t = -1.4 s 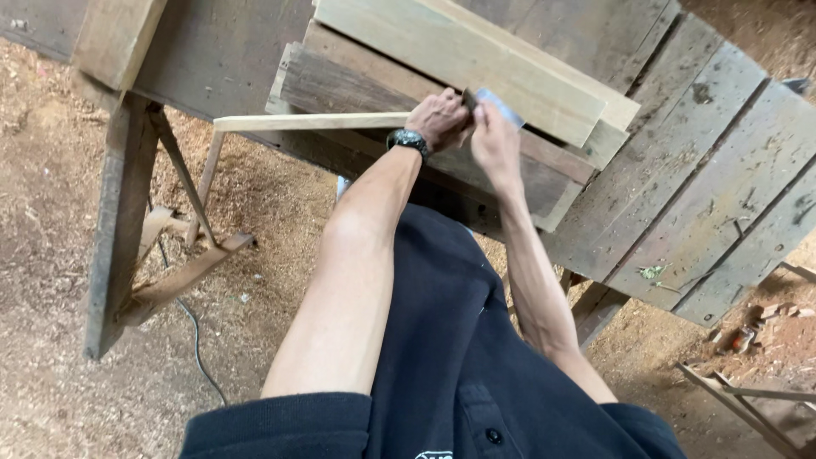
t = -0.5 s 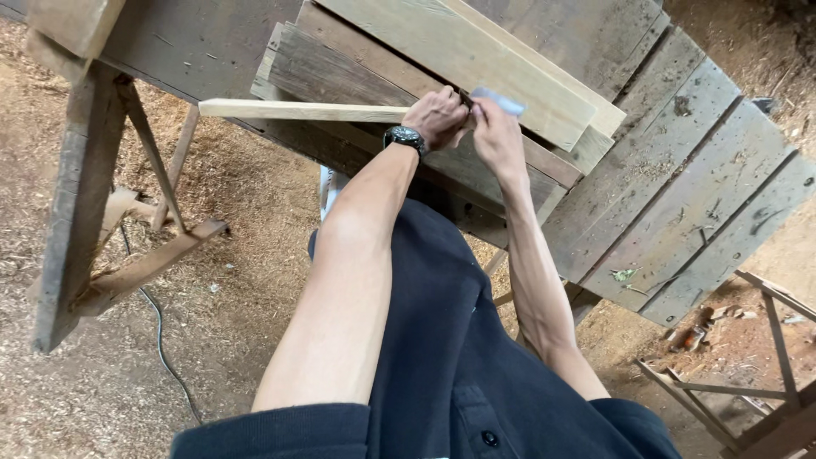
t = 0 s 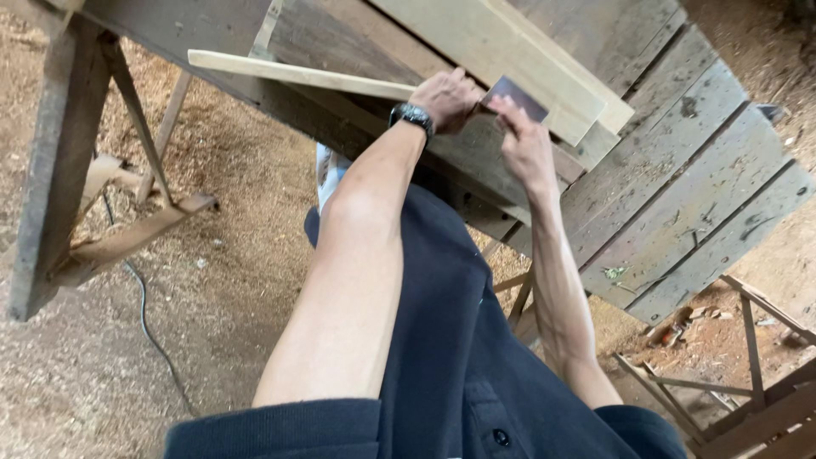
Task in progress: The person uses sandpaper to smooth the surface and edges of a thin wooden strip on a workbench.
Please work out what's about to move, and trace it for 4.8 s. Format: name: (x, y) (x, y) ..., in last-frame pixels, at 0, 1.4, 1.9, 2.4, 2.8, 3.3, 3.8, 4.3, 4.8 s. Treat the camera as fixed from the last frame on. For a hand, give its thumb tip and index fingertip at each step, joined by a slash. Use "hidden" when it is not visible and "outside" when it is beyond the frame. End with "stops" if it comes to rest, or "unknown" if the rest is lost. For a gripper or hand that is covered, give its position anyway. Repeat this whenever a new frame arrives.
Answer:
thin pale wooden strip: (347, 84) (357, 83) (355, 85) (365, 89) (364, 84) (359, 78) (353, 85) (349, 77) (360, 79)
piece of sandpaper: (515, 102) (522, 96) (515, 103) (527, 85) (528, 84) (518, 95) (510, 83) (504, 94) (553, 85)
left hand: (468, 105)/(468, 100) (469, 107)/(460, 100) (473, 109)/(461, 94) (478, 95)/(461, 94) (474, 90)/(459, 93) (476, 102)/(460, 90) (462, 97)/(468, 82) (466, 101)/(450, 87) (473, 95)/(463, 86)
right hand: (505, 118)/(489, 99) (498, 101)/(493, 87) (491, 107)/(486, 88) (504, 91)/(499, 78) (501, 94)/(496, 83) (495, 92)/(491, 79) (485, 75)/(482, 70) (483, 89)/(480, 78) (568, 88)/(560, 72)

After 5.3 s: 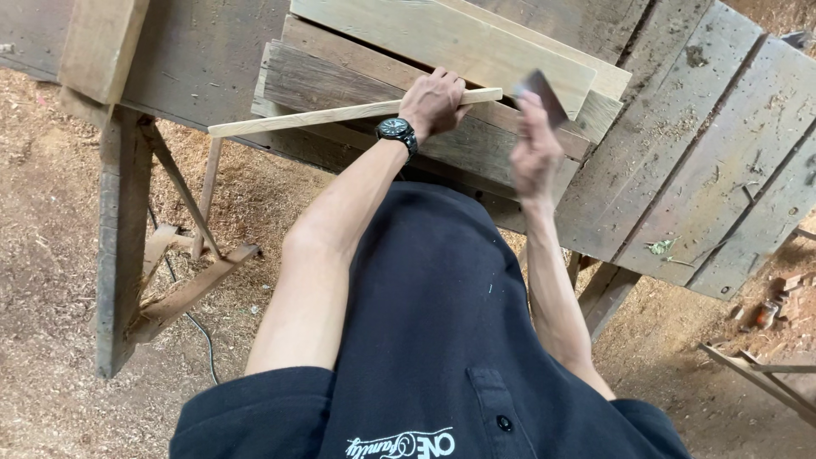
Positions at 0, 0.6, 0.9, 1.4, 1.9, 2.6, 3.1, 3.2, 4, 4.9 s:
piece of sandpaper: (541, 99) (506, 85) (503, 85) (511, 74) (505, 80) (484, 78) (481, 80) (483, 77) (477, 81) (478, 71)
left hand: (466, 104)/(452, 96) (465, 106)/(454, 94) (462, 102)/(452, 94) (454, 106)/(455, 90) (442, 108)/(432, 86) (443, 106)/(425, 102) (446, 104)/(429, 102) (444, 105)/(425, 107) (439, 104)/(422, 97) (443, 100)/(426, 81)
right hand: (526, 127)/(518, 107) (512, 112)/(490, 95) (511, 104)/(491, 90) (511, 105)/(491, 94) (495, 105)/(487, 84) (476, 106)/(459, 89) (462, 99)/(455, 86) (461, 98)/(458, 83) (456, 94)/(456, 82) (455, 80)/(453, 71)

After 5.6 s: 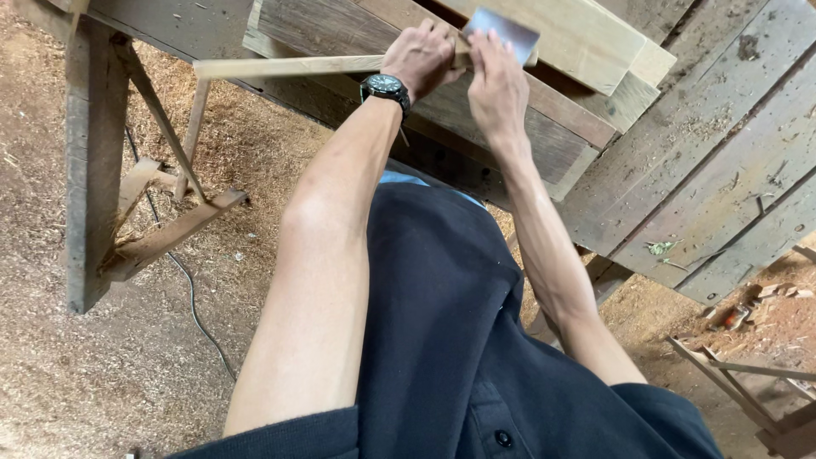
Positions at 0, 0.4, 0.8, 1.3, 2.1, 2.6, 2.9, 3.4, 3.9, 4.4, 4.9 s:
thin pale wooden strip: (366, 62) (369, 65) (368, 71) (365, 73) (360, 68) (361, 66) (355, 61) (355, 67) (357, 61) (352, 49) (350, 45)
piece of sandpaper: (500, 37) (505, 26) (501, 31) (489, 54) (485, 47) (493, 34) (494, 30) (489, 55) (502, 22) (495, 39) (495, 52)
left hand: (458, 65)/(436, 47) (458, 66)/(435, 49) (450, 70)/(433, 53) (451, 76)/(439, 49) (444, 71)/(428, 50) (434, 70)/(427, 45) (440, 69)/(422, 49) (442, 70)/(424, 53) (446, 62)/(423, 44) (444, 52)/(423, 46) (443, 60)/(425, 47)
right hand: (476, 48)/(470, 37) (477, 42)/(477, 29) (475, 45)/(473, 45) (467, 59)/(464, 49) (458, 52)/(453, 47) (460, 37)/(459, 31) (462, 39)/(459, 44) (463, 55)/(459, 40) (468, 37)/(463, 36) (462, 52)/(458, 39) (468, 64)/(459, 47)

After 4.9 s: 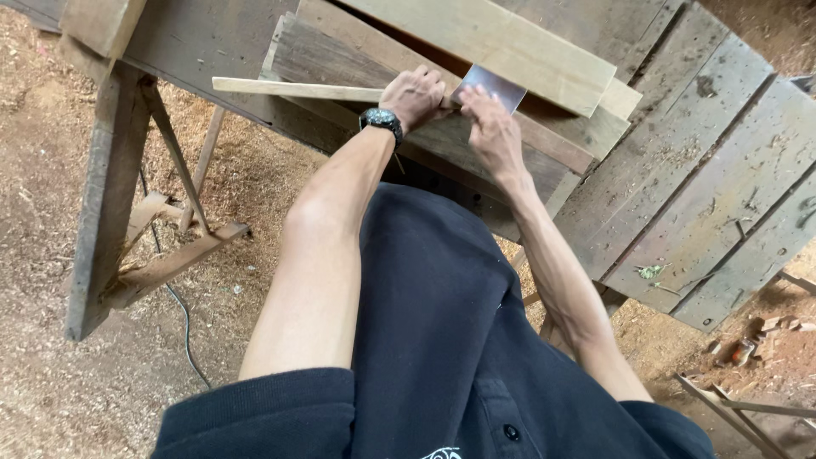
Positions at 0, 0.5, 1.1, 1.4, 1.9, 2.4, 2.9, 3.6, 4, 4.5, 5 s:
piece of sandpaper: (491, 93) (518, 139) (541, 73) (552, 67) (527, 87) (507, 105) (587, 96) (457, 136) (495, 119) (491, 123) (481, 119)
left hand: (446, 103)/(429, 93) (447, 104)/(426, 95) (444, 101)/(426, 88) (443, 103)/(431, 90) (432, 96)/(435, 84) (427, 93)/(432, 81) (439, 101)/(429, 81) (442, 81)/(435, 65) (446, 82)/(435, 64) (445, 85)/(432, 66) (444, 78)/(436, 65)
right hand: (468, 105)/(459, 91) (516, 155)/(503, 142) (562, 56)/(553, 68) (571, 47)/(567, 57) (545, 86)/(542, 85) (530, 100)/(538, 98) (583, 94)/(585, 99) (452, 107)/(467, 60) (499, 81)/(523, 47) (503, 83)/(534, 54) (485, 78)/(494, 56)

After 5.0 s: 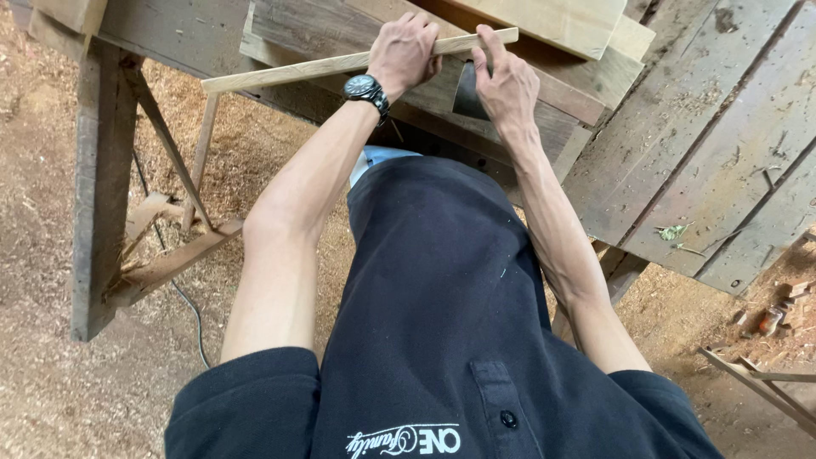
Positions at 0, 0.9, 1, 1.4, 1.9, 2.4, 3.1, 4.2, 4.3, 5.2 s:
thin pale wooden strip: (361, 61) (384, 77) (385, 80) (385, 85) (389, 83) (389, 91) (390, 100) (384, 98) stops
piece of sandpaper: (474, 92) (448, 29) (446, 47) (450, 59) (446, 44) (446, 63) (450, 82) (457, 83) (457, 80) (458, 91)
left hand: (435, 51)/(426, 37) (411, 81)/(393, 69) (415, 85)/(392, 71) (415, 87)/(393, 74) (420, 81)/(400, 72) (411, 82)/(402, 85) (411, 89)/(405, 94) (403, 89)/(400, 95) stops
right hand: (476, 47)/(485, 24) (465, 55)/(440, 43) (455, 75)/(428, 54) (464, 87)/(435, 64) (445, 74)/(428, 46) (436, 88)/(432, 64) (441, 111)/(434, 84) (446, 103)/(444, 84) (443, 98)/(442, 80) (445, 118)/(442, 92)

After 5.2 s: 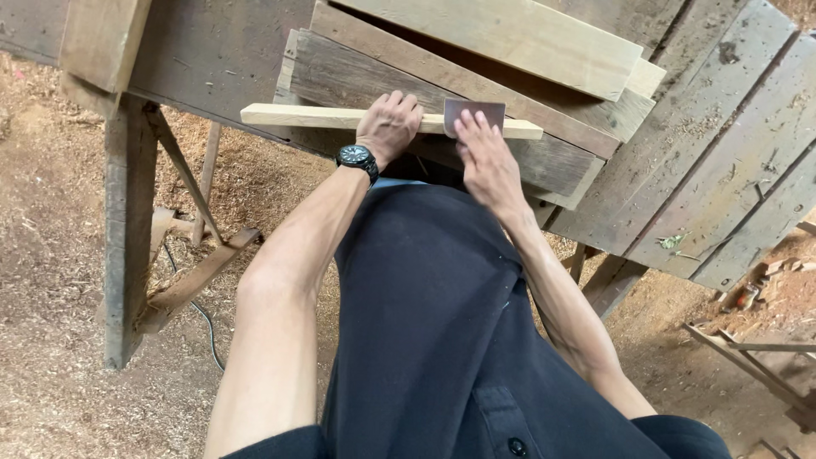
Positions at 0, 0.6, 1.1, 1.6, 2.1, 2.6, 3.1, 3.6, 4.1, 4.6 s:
piece of sandpaper: (474, 120) (472, 123) (473, 108) (476, 115) (473, 104) (477, 118) (477, 107) (481, 119) (473, 102) (470, 121)
right hand: (461, 147)/(457, 119) (459, 152)/(455, 127) (458, 128)/(457, 108) (462, 141)/(460, 116) (459, 126)/(458, 103) (465, 145)/(462, 119) (460, 127)/(461, 106) (467, 147)/(465, 119) (456, 121)/(456, 102) (458, 148)/(455, 121)

